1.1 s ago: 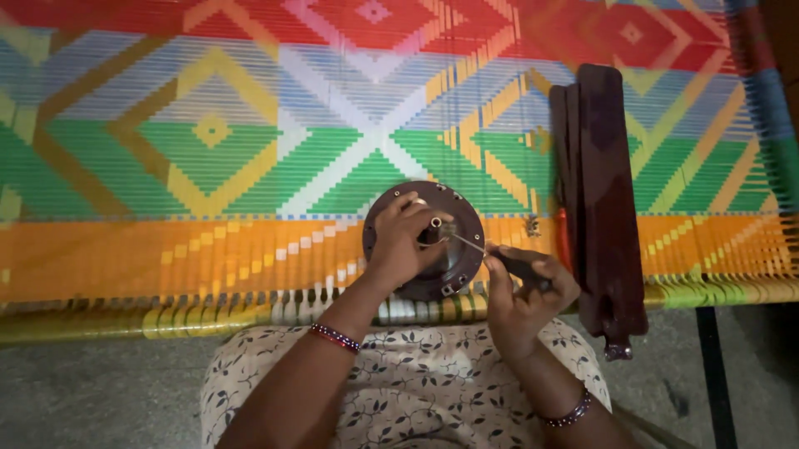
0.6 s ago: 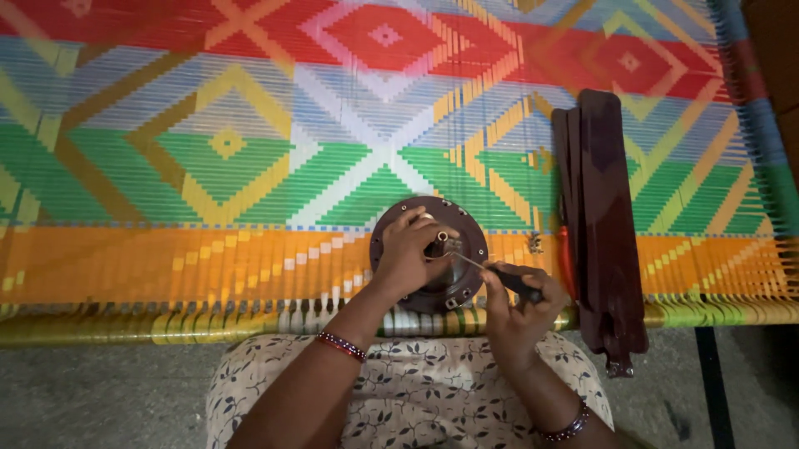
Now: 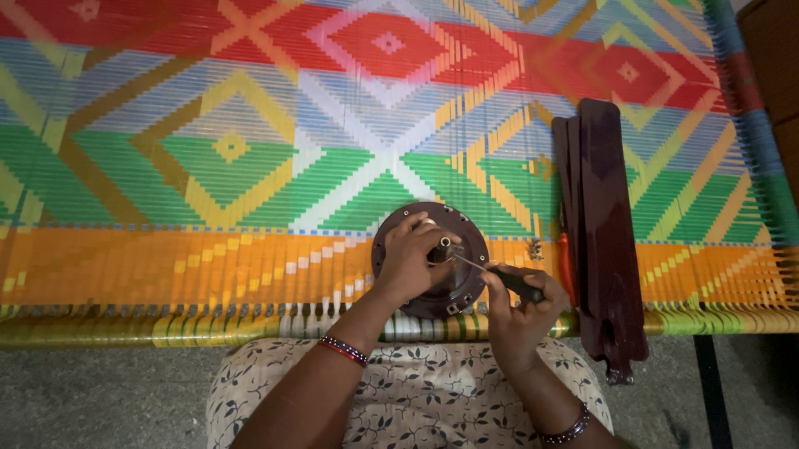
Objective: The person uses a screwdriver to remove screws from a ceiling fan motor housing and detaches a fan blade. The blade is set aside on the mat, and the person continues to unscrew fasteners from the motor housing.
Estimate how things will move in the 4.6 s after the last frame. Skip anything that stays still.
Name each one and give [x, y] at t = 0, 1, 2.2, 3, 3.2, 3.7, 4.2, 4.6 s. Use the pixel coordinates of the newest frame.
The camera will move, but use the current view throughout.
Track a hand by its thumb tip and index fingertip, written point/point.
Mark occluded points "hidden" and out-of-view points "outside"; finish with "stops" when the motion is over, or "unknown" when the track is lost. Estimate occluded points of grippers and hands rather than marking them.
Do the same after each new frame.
black-handled screwdriver: [502, 278] [492, 283] [489, 286] [487, 284] [486, 285] [489, 283] stops
right hand: [487, 276]/[530, 274] [477, 284]/[506, 281] [485, 290]/[506, 271] [498, 294]/[494, 291] [499, 299]/[492, 296] [493, 297]/[499, 282] [495, 292]/[511, 287] [501, 293]/[505, 282]

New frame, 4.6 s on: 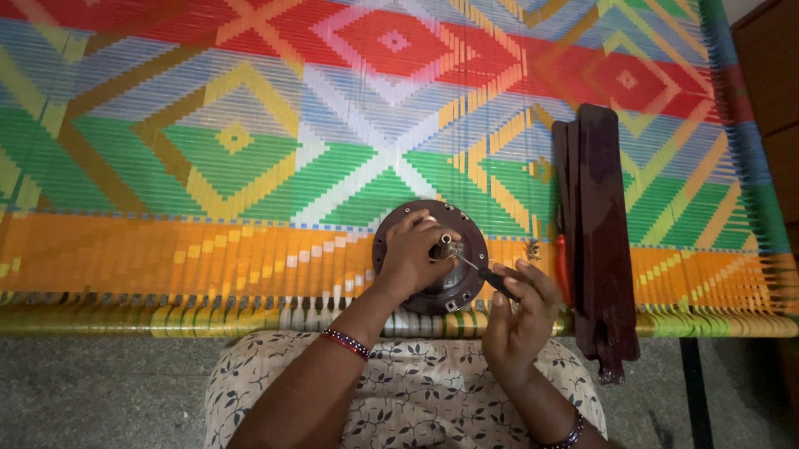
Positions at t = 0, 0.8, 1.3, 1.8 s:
black-handled screwdriver: [493, 279] [492, 281] [481, 290] [480, 293]
right hand: [501, 292]/[506, 281] [503, 303]/[496, 298] [486, 308]/[481, 307] [487, 325]/[475, 313]

